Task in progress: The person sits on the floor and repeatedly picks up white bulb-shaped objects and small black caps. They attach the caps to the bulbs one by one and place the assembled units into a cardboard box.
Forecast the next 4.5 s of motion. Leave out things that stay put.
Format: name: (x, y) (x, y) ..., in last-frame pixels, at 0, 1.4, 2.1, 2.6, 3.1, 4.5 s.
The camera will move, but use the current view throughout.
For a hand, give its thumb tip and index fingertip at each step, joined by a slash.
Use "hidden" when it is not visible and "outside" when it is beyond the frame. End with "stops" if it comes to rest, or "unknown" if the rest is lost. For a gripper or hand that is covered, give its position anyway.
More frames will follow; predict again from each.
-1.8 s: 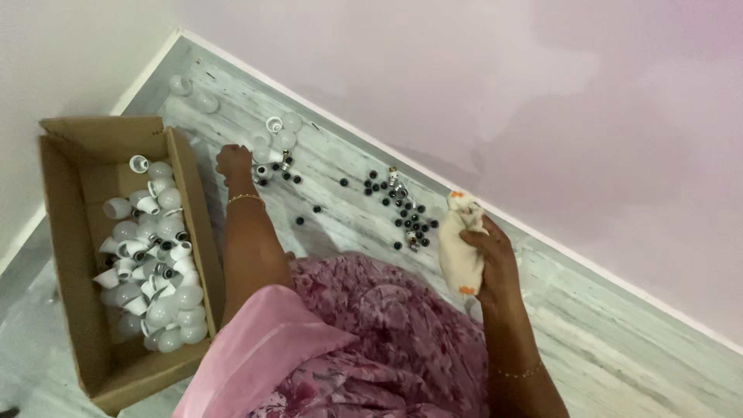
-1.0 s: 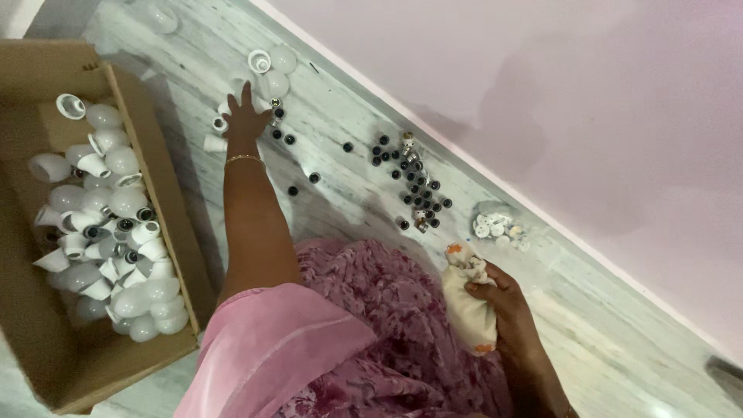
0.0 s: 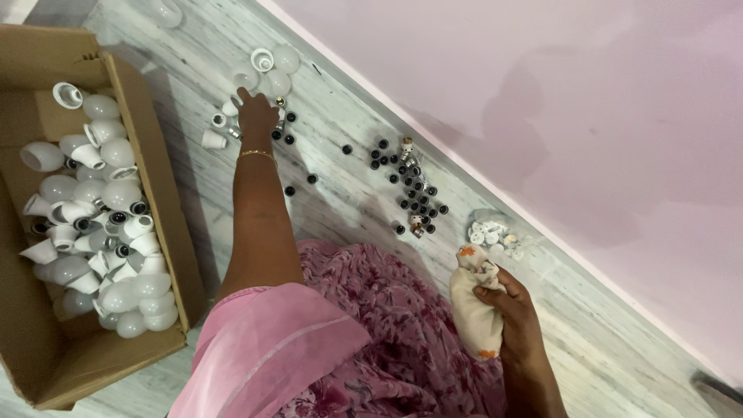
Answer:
cream cloth with orange print: (476, 304) (470, 311) (468, 313) (455, 317) (415, 312) (455, 195)
frosted white bulb dome: (275, 84) (275, 84) (282, 80) (295, 101) (349, 137) (485, 266)
frosted white bulb dome: hidden (309, 141) (313, 156) stops
white plastic bulb housing: (280, 115) (319, 123) (313, 131) stops
small black cap: (291, 116) (333, 126) (330, 139) stops
left hand: (280, 106)/(264, 97) (306, 122)/(300, 112) (298, 90)/(288, 83) (307, 98)/(302, 100) (332, 120)/(320, 120) (434, 203)/(438, 180)
right hand: (482, 294)/(470, 271) (476, 301)/(467, 278) (474, 304)/(463, 278) (462, 306)/(453, 279) (420, 311)/(418, 275) (438, 226)/(471, 191)

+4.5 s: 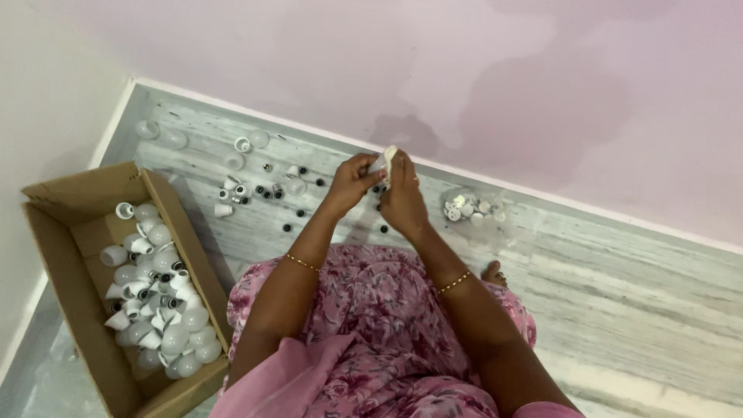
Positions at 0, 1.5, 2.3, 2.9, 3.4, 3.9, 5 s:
cream cloth with orange print: (390, 160) (401, 196) (399, 203) (410, 201) (415, 174) (403, 194) (409, 185)
frosted white bulb dome: (378, 167) (393, 162) (396, 166) (401, 155) (380, 151) (399, 168) (373, 151)
left hand: (383, 176)/(382, 160) (384, 170)/(391, 150) (384, 170)/(390, 155) (394, 176)/(399, 169) (375, 157)/(375, 152) (394, 179)/(398, 168) (387, 159)/(373, 147)
right hand: (391, 190)/(399, 152) (399, 167)/(396, 146) (383, 182)/(396, 146) (434, 148)/(400, 165) (425, 148)/(418, 141) (416, 146)/(403, 149) (415, 162)/(405, 156)

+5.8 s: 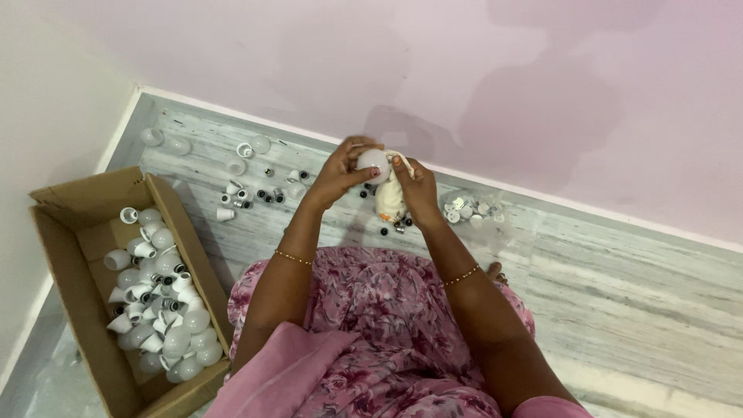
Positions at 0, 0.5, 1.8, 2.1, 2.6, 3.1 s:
left hand: (377, 171)/(374, 144) (374, 159)/(380, 144) (377, 164)/(374, 140) (384, 173)/(373, 134) (375, 166)/(374, 137) (361, 161)/(372, 134)
right hand: (397, 159)/(391, 161) (394, 167)/(384, 165) (374, 189)/(376, 173) (378, 191)/(380, 175) (376, 192)/(373, 175) (374, 195)/(369, 178)

